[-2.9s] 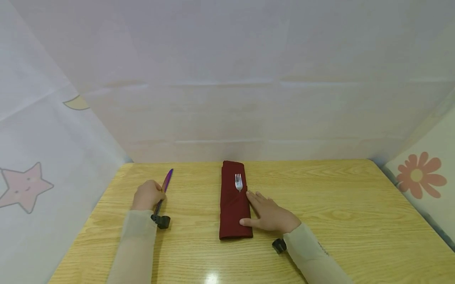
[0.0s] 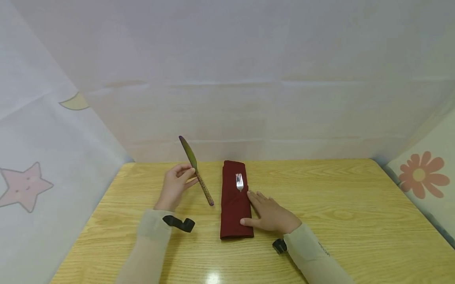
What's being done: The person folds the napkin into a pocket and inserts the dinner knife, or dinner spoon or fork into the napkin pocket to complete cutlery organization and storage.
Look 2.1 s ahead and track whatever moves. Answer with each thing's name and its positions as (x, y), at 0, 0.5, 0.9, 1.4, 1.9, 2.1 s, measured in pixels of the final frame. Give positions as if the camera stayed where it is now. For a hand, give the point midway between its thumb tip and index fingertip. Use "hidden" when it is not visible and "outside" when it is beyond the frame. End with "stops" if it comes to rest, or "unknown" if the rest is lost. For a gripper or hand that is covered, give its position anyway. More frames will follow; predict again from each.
iridescent dinner knife: (197, 172) (203, 172) (210, 175) (216, 178) (222, 181) (224, 184)
left hand: (188, 169) (194, 169) (201, 173) (208, 177) (213, 181) (216, 183)

